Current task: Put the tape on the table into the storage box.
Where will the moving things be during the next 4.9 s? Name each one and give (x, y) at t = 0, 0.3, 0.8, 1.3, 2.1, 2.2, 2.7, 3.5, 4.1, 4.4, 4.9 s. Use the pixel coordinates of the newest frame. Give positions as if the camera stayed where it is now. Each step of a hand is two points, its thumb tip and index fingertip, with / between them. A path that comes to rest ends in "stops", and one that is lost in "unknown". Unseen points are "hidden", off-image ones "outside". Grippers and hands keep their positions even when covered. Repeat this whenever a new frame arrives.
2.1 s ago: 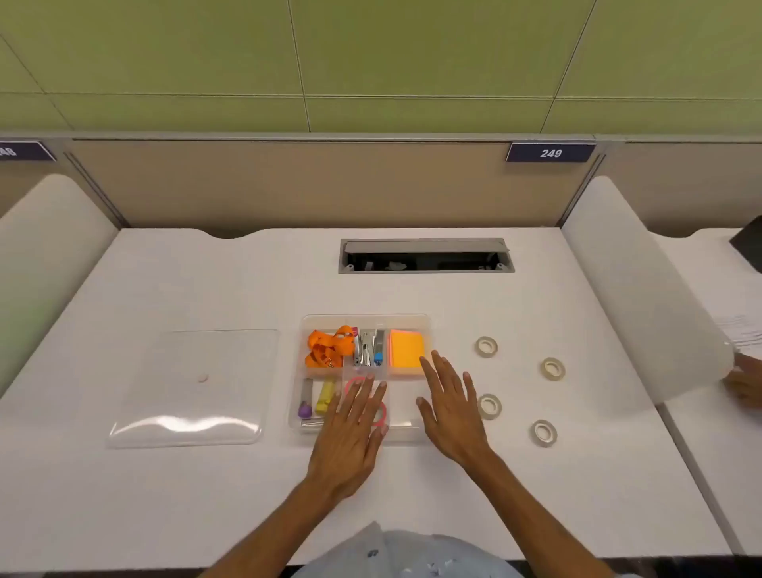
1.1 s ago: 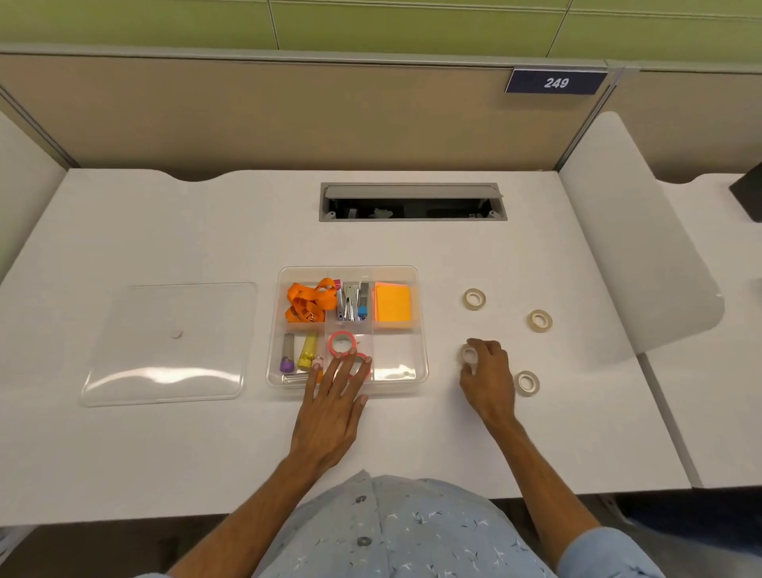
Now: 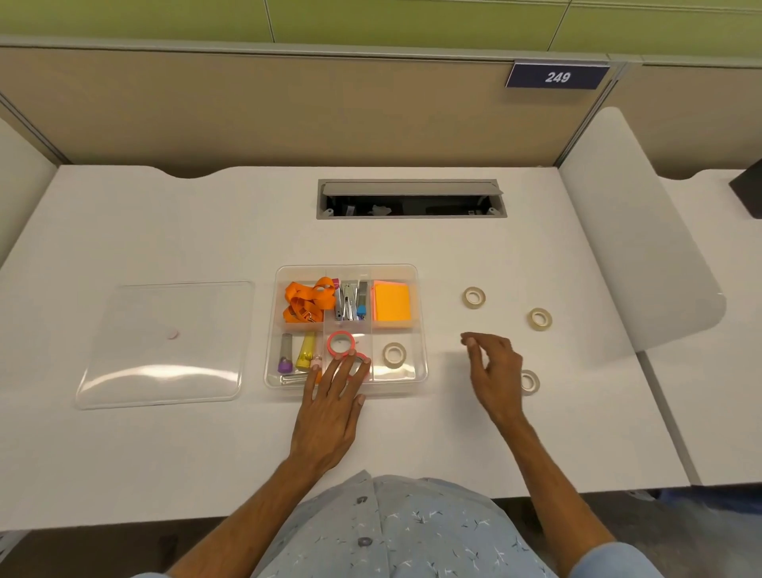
small beige tape roll: (527, 381) (523, 379) (511, 370) (407, 364) (390, 369) stops
small beige tape roll: (474, 297) (474, 297) (474, 297) (474, 297) (474, 297) (473, 296) (466, 331) (402, 368) stops
small beige tape roll: (539, 318) (539, 318) (539, 318) (539, 318) (539, 318) (539, 318) (539, 318) (539, 318) (541, 318) (534, 322) (477, 341)
right hand: (478, 344)/(470, 338) (511, 381)/(521, 360) (493, 368)/(505, 351) (400, 370)/(398, 351) (467, 338)/(472, 312) (467, 336)/(475, 304) (472, 347)/(474, 335) (424, 366)/(413, 336) (523, 344)/(533, 320) (523, 354)/(533, 332) (476, 352)/(481, 340)

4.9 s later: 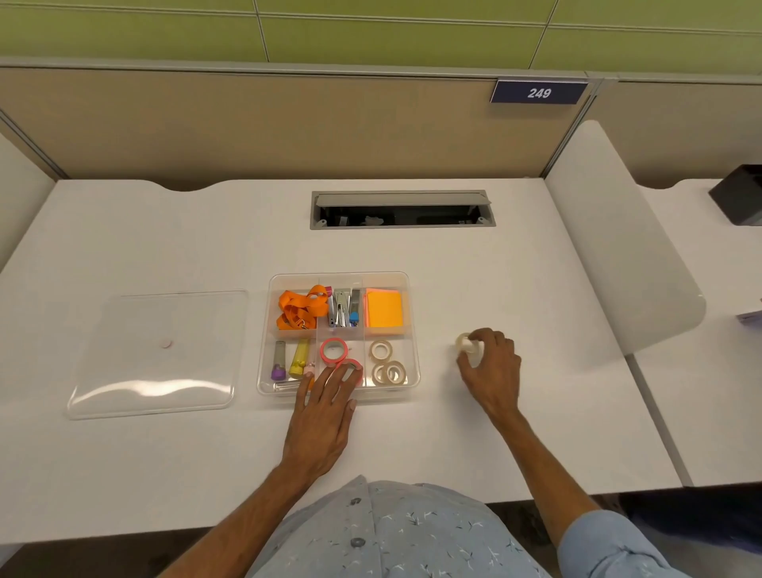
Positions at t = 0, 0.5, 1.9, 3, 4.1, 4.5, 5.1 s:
small beige tape roll: (468, 346) (397, 370) hidden hidden (391, 345) stops
right hand: (466, 356)/(471, 344) (399, 377)/(395, 349) (379, 364)/(387, 352) (397, 366)/(395, 352) (404, 357)/(397, 339) (401, 356)/(400, 341) (391, 364)/(383, 356)

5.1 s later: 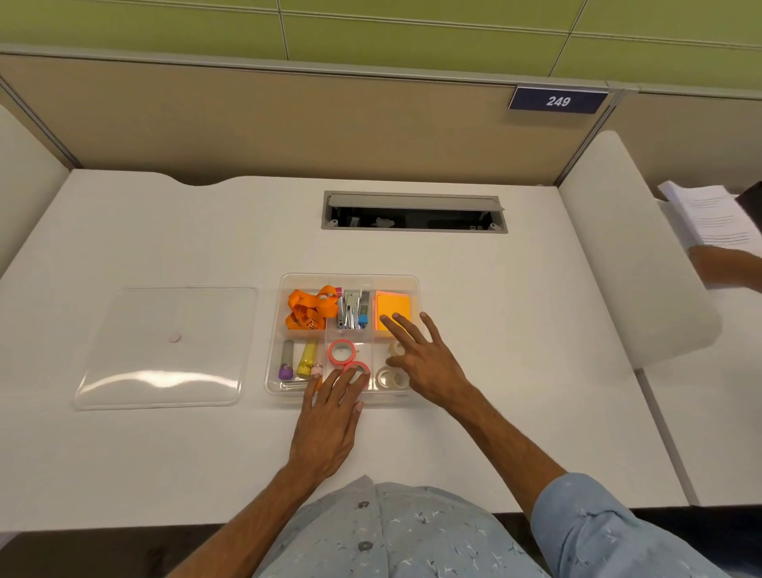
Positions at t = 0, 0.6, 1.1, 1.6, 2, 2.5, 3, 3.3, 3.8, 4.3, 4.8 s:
small beige tape roll: (386, 377) (386, 377) (386, 377) (385, 369) (386, 371) (384, 369) (384, 369) (384, 369) (385, 369) (385, 360) (385, 373)
right hand: (399, 369)/(391, 360) (400, 368)/(389, 347) (398, 379)/(387, 356) (385, 366)/(386, 348) (392, 369)/(390, 351) (404, 374)/(406, 365) (411, 372)/(400, 361) (404, 372)/(398, 360) (376, 377)/(384, 358) (379, 368)/(384, 352) (383, 380)/(384, 362)

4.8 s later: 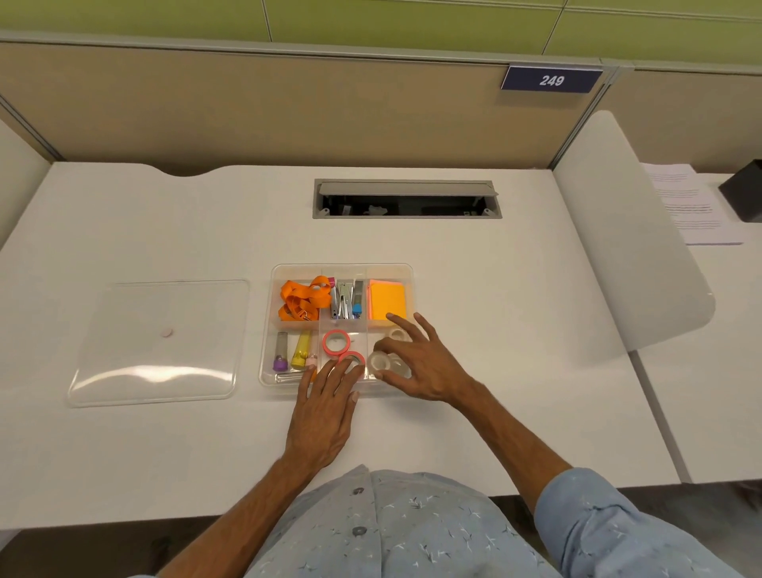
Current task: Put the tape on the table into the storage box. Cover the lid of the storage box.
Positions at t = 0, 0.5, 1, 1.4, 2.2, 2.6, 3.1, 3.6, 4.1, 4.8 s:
small beige tape roll: (380, 362) (388, 356) (398, 363) stops
clear plastic lid: (164, 338) (164, 338) (164, 338) (164, 338) (164, 338) (164, 338) (164, 338) (152, 342) (127, 302) (286, 287)
left hand: (354, 393)/(355, 369) (355, 394)/(355, 369) (356, 392)/(356, 371) (357, 390)/(356, 373) (358, 392)/(356, 371) (305, 383)/(299, 350) (183, 405)/(168, 378) (146, 398)/(111, 374) (96, 338)/(45, 314) (178, 301)/(184, 269)
right hand: (378, 370)/(379, 351) (388, 363)/(389, 343) (400, 371)/(388, 349) (404, 371)/(384, 357) (404, 367)/(379, 352) (347, 340)/(321, 323) (219, 393)/(201, 379) (197, 380)/(192, 364) (182, 236)/(182, 235) (371, 237)/(368, 238)

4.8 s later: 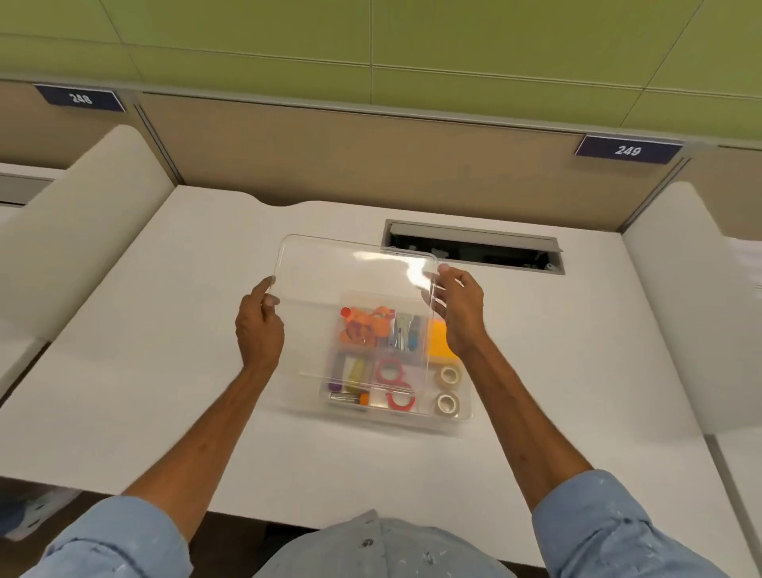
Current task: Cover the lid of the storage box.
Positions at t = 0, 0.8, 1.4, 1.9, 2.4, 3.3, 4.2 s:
clear plastic lid: (352, 312) (399, 350) stops
left hand: (264, 310)/(273, 284) (328, 346)/(329, 330) (328, 347)/(330, 328) (330, 345)/(328, 325) (358, 363)/(338, 337) (374, 309)/(362, 285) (377, 314)/(367, 286)
right hand: (441, 276)/(437, 276) (484, 354)/(482, 339) (480, 350)/(479, 339) (475, 353)/(481, 339) (430, 368)/(451, 338) (438, 319)/(452, 295) (434, 325)/(449, 298)

